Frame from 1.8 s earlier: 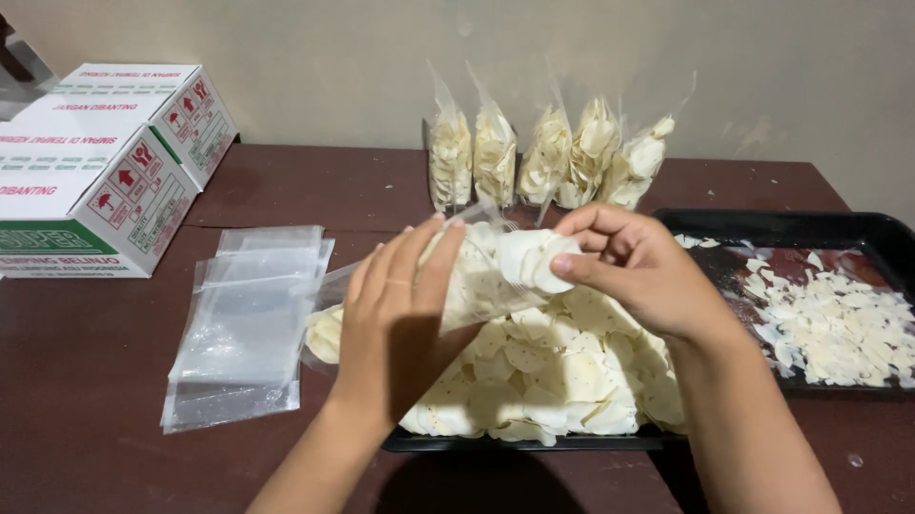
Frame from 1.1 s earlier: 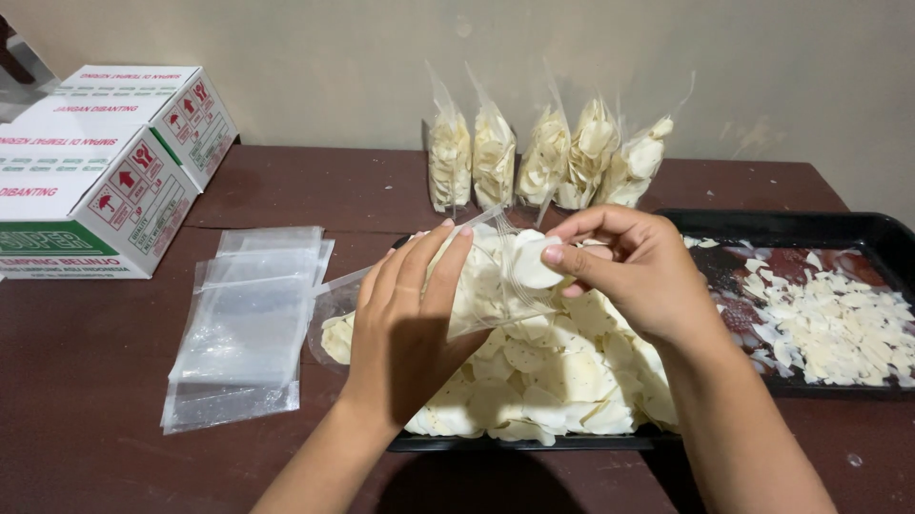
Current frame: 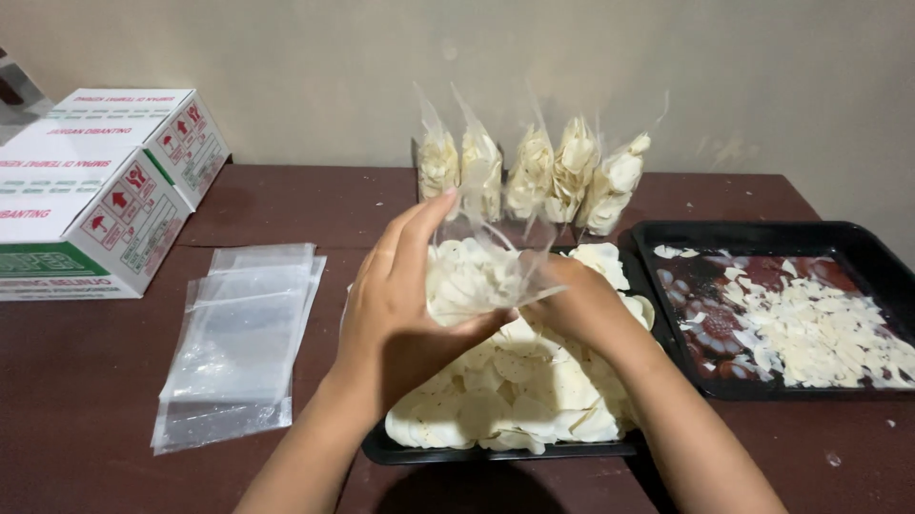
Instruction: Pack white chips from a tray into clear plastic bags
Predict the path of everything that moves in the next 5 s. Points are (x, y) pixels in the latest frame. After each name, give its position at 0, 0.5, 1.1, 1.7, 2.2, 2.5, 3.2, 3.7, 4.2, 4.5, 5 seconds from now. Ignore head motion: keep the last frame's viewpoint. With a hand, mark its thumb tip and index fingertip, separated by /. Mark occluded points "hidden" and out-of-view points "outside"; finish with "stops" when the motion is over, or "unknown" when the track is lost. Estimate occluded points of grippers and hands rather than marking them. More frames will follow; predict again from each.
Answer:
clear plastic zip bag: (479, 271) (461, 283) (463, 290) (469, 297) (398, 264) (429, 260) (458, 252) (465, 260) (475, 268) (481, 269) (451, 240)
bunch of white chips: hidden (581, 219) (548, 248) (520, 281) hidden hidden hidden hidden hidden hidden hidden
bunch of white chips: hidden hidden hidden hidden hidden (533, 319) (617, 193) (588, 212) (567, 226) (547, 238) hidden
left hand: (522, 313)/(448, 195) (514, 316)/(451, 226) (508, 328)/(465, 235) (516, 328)/(471, 239) (459, 312)/(340, 202) (475, 299)/(376, 186) (507, 281)/(464, 162) (517, 298)/(490, 178) (534, 316)/(510, 198) (546, 317)/(505, 192) (493, 284)/(417, 136)
right hand: (528, 305)/(526, 284) (580, 230)/(589, 206) (541, 273)/(533, 268) (551, 266)/(539, 246) (585, 428)/(550, 357) (537, 340)/(536, 322) (642, 190)/(637, 179) (605, 219)/(604, 181) (589, 220)/(583, 218) (582, 223)/(566, 230) (572, 248)/(558, 238)

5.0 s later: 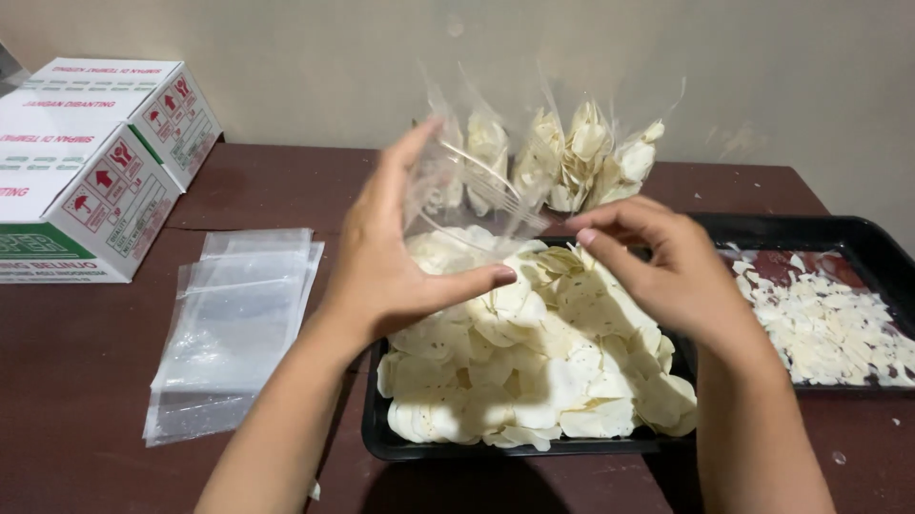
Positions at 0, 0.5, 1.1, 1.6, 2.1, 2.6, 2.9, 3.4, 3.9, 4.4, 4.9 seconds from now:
clear plastic zip bag: (465, 228) (434, 232) (397, 224) (402, 226) (490, 263) (519, 277) (521, 275) (440, 242) (364, 216) (378, 210) (405, 215)
bunch of white chips: hidden hidden hidden hidden (595, 215) (570, 249) (550, 280) hidden hidden hidden hidden
left hand: (507, 276)/(433, 118) (474, 245)/(412, 105) (435, 267)/(369, 87) (449, 263)/(385, 95) (528, 314)/(506, 164) (540, 344)/(534, 190) (540, 343)/(536, 189) (473, 298)/(442, 117) (428, 261)/(325, 74) (452, 273)/(352, 79) (470, 280)/(389, 91)
right hand: (586, 240)/(571, 230) (586, 393)/(546, 353) (542, 393)/(520, 398) (502, 404)/(479, 390) (646, 216)/(637, 222) (604, 247)/(617, 239) (576, 258)/(578, 238) (519, 364)/(520, 361) (471, 354)/(484, 367) (542, 325)/(533, 324) (510, 393)/(503, 384)

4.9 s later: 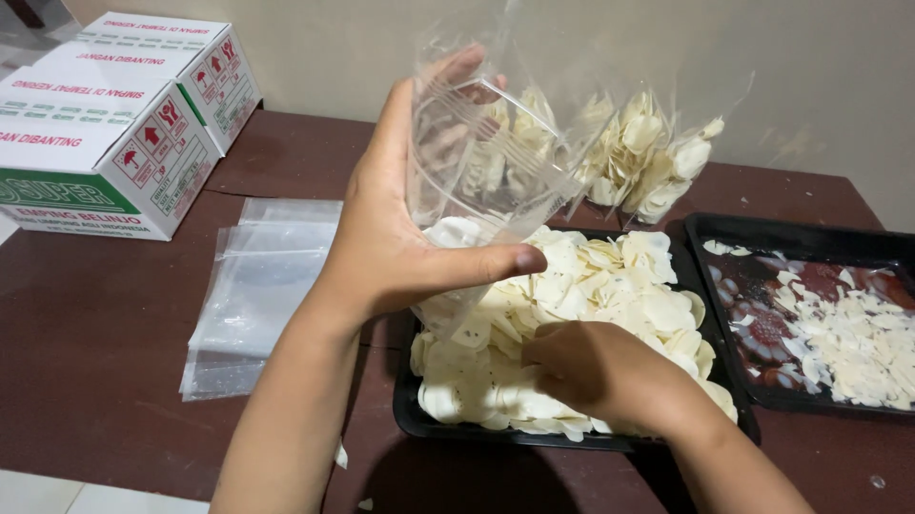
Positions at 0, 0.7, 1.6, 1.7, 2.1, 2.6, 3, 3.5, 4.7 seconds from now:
clear plastic zip bag: (479, 193) (493, 194) (523, 260) (524, 260) (525, 260) (528, 264) (544, 267) (469, 241) (597, 170)
bunch of white chips: hidden hidden (659, 236) (650, 251) (650, 243) (638, 260) (645, 241) hidden hidden
left hand: (539, 267)/(478, 58) (543, 270)/(493, 69) (550, 324)/(571, 180) (554, 330)/(577, 184) (555, 332)/(578, 185) (553, 331)/(585, 188) (567, 339)/(595, 191) (438, 246)/(502, 85) (511, 158)/(534, 129)
right hand: (545, 386)/(539, 376) (535, 380)/(537, 376) (682, 242)/(677, 218) (673, 247)/(664, 225) (674, 244)/(671, 220) (664, 248)/(663, 195) (664, 241)/(685, 187) (705, 218)/(710, 197) (669, 193)/(675, 183)

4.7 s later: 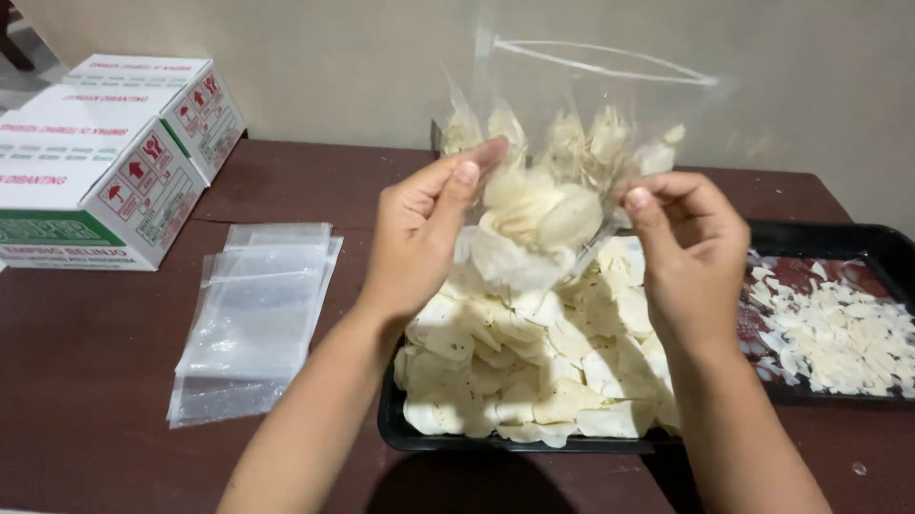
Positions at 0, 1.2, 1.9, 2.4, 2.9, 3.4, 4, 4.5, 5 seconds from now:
clear plastic zip bag: (558, 178) (518, 226) (455, 256) (455, 251) (506, 260) (552, 270) (552, 274) (441, 211) (426, 205)
bunch of white chips: hidden hidden hidden hidden (653, 197) (658, 197) (589, 244) hidden hidden
left hand: (474, 172)/(496, 144) (410, 244)/(502, 127) (435, 292)/(463, 89) (443, 335)/(455, 88) (476, 299)/(495, 111) (560, 344)/(556, 156) (560, 342)/(562, 162) (477, 279)/(400, 62) (471, 283)/(387, 54)
right hand: (628, 197)/(633, 188) (598, 212)/(587, 225) (557, 371)/(538, 337) (544, 388)/(542, 387) (669, 211)/(670, 188) (658, 217)/(657, 209) (619, 243)/(614, 221) (523, 382)/(515, 368) (485, 381)/(494, 383)

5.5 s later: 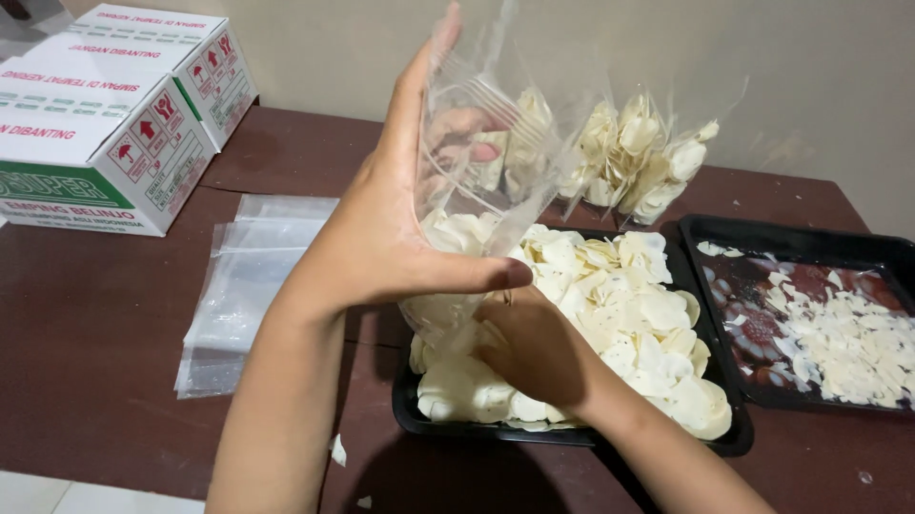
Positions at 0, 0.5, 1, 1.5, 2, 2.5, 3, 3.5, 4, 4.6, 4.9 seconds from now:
clear plastic zip bag: (479, 193) (485, 194) (491, 192) (561, 250) (580, 261) (591, 264) (508, 276) (598, 191) (586, 210) (590, 197) (575, 191)
bunch of white chips: hidden hidden (496, 402) (765, 182) (740, 206) (678, 220) hidden hidden hidden hidden hidden
left hand: (509, 275)/(449, 25) (516, 273)/(458, 33) (516, 273)/(466, 38) (566, 230)/(594, 133) (604, 302)/(619, 173) (620, 338)/(600, 148) (493, 336)/(544, 90) (522, 160)/(555, 105) (523, 174)/(548, 213) (585, 230)/(549, 97) (554, 279)/(524, 105)
right hand: (476, 342)/(482, 340) (511, 299)/(509, 289) (516, 397)/(496, 381) (790, 210)/(837, 162) (748, 232)/(779, 194) (706, 225)/(707, 206) (620, 269)/(586, 242) (673, 199)/(656, 173) (640, 207)/(615, 244) (661, 197)/(641, 162) (674, 200)/(654, 144)

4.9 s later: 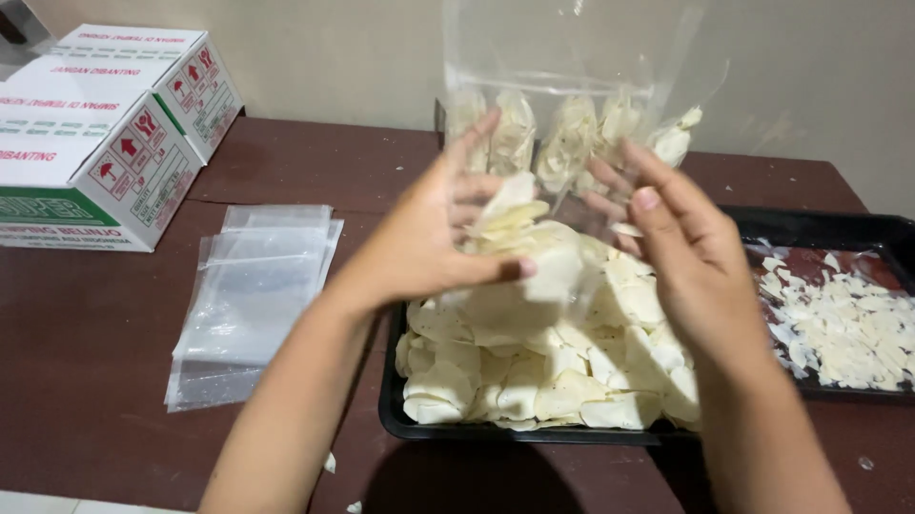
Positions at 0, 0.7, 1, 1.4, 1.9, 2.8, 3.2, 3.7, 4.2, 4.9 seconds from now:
clear plastic zip bag: (543, 186) (494, 180) (497, 193) (503, 264) (519, 277) (543, 281) (538, 282) (530, 278) (525, 280) (460, 253)
bunch of white chips: hidden hidden (568, 262) (707, 172) (640, 214) hidden hidden hidden hidden hidden
left hand: (526, 274)/(489, 102) (474, 273)/(452, 89) (447, 286)/(447, 115) (441, 328)/(484, 178) (456, 349)/(505, 200) (490, 350)/(513, 193) (545, 357)/(504, 199) (567, 390)/(516, 201) (531, 366)/(490, 218) (473, 352)/(432, 215)
right hand: (640, 190)/(620, 134) (524, 320)/(525, 315) (595, 266)/(589, 272) (724, 180)/(737, 162) (662, 231)/(668, 203) (762, 188)/(735, 143) (595, 280)/(554, 227) (581, 271)/(531, 222) (634, 245)/(559, 211) (556, 425)/(531, 377)

